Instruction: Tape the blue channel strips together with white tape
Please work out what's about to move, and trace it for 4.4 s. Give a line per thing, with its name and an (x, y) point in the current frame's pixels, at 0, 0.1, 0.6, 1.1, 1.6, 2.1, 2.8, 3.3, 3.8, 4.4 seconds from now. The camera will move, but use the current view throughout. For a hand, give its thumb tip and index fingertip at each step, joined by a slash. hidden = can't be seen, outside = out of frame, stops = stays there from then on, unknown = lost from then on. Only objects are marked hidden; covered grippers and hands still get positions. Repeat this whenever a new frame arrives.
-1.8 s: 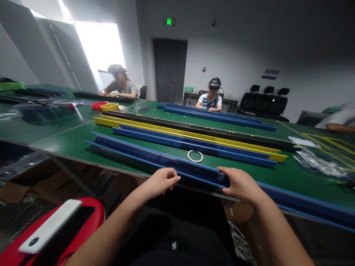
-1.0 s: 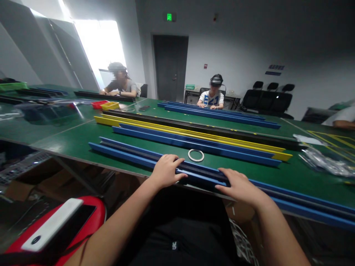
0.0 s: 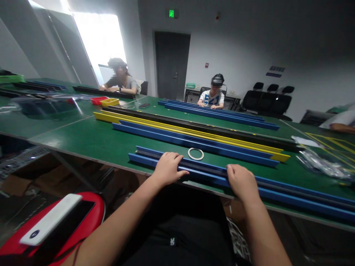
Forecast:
long blue channel strip: (261, 189) (261, 190) (281, 193) (287, 194) (287, 191) (274, 184) (265, 183) (267, 183) stops
left hand: (189, 173)/(185, 158) (198, 178)/(192, 162) (188, 175)/(188, 158) (191, 177)/(189, 160) (195, 178)/(196, 158) (192, 175)/(187, 164) stops
right hand: (229, 167)/(227, 171) (215, 166)/(214, 170) (243, 172)/(241, 173) (231, 170)/(228, 170) (227, 167)/(224, 169) (223, 166)/(222, 168) stops

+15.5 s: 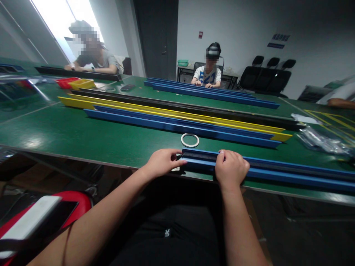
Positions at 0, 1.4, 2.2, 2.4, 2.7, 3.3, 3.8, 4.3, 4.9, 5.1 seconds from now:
long blue channel strip: (277, 172) (299, 179) (306, 181) (304, 181) (289, 180) (281, 178) (295, 182) (278, 179) (233, 171) (232, 171)
white tape backing strip: (179, 156) (198, 155) (239, 158) (236, 168) (224, 166) (222, 161) (251, 164) (243, 168) (231, 165) (234, 164)
left hand: (186, 160)/(182, 155) (193, 152)/(190, 155) (228, 174)/(216, 156) (223, 174)/(213, 156) (191, 170)/(188, 150) (194, 167)/(193, 149) (235, 173)/(216, 158) (222, 174)/(205, 160) (182, 165)/(176, 149) (193, 167)/(189, 149)
right hand: (223, 153)/(220, 155) (215, 154)/(212, 152) (245, 158)/(238, 155) (238, 163)/(237, 164) (232, 167)/(226, 160) (229, 161)/(229, 166) (268, 149)/(258, 160) (242, 160)/(241, 164) (233, 161)/(237, 166) (234, 160)/(240, 168)

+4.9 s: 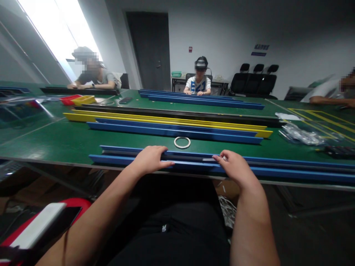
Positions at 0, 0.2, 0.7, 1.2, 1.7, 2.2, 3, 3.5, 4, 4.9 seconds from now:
long blue channel strip: (216, 164) (215, 164) (214, 163) (212, 163) (190, 164) (189, 164) (176, 162) (153, 161) (134, 159) (131, 159)
white tape backing strip: (215, 159) (217, 158) (230, 155) (231, 159) (209, 163) (209, 163) (222, 163) (215, 166) (225, 159) (227, 160)
left hand: (173, 163)/(169, 151) (182, 163)/(180, 149) (220, 167)/(205, 158) (212, 171)/(201, 157) (173, 168)/(170, 152) (183, 169)/(182, 152) (216, 174)/(206, 159) (188, 171)/(185, 154) (171, 168)/(171, 152) (206, 175)/(198, 159)
right hand: (215, 156)/(220, 160) (217, 155)/(222, 161) (232, 145)/(229, 141) (228, 150)/(227, 149) (210, 165)/(206, 161) (213, 161)/(219, 164) (222, 159)/(229, 163) (217, 170)/(217, 169) (228, 148)/(232, 156) (225, 156)/(231, 164)

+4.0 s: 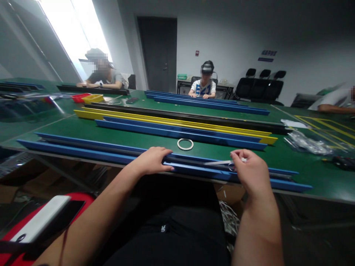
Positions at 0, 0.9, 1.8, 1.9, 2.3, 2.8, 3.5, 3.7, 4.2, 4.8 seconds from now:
long blue channel strip: (139, 157) (135, 157) (121, 152) (122, 153) (118, 153) (120, 154) (109, 150) stops
white tape backing strip: (227, 163) (230, 165) (221, 164) (227, 163) (241, 160) (234, 169) (234, 164) (231, 163) (246, 160) (238, 183)
left hand: (173, 169)/(174, 152) (208, 178)/(200, 161) (176, 169)/(177, 152) (182, 170)/(183, 152) (214, 176)/(210, 156) (206, 177)/(200, 159) (176, 169)/(175, 153) stops
right hand: (232, 152)/(235, 160) (228, 160)/(233, 168) (224, 163)/(224, 167) (227, 158)/(230, 167) (236, 153)/(242, 160) (228, 167)/(229, 168) (233, 163)/(235, 167) (234, 158)/(234, 162) (235, 156)/(238, 163) (231, 166)/(235, 171)

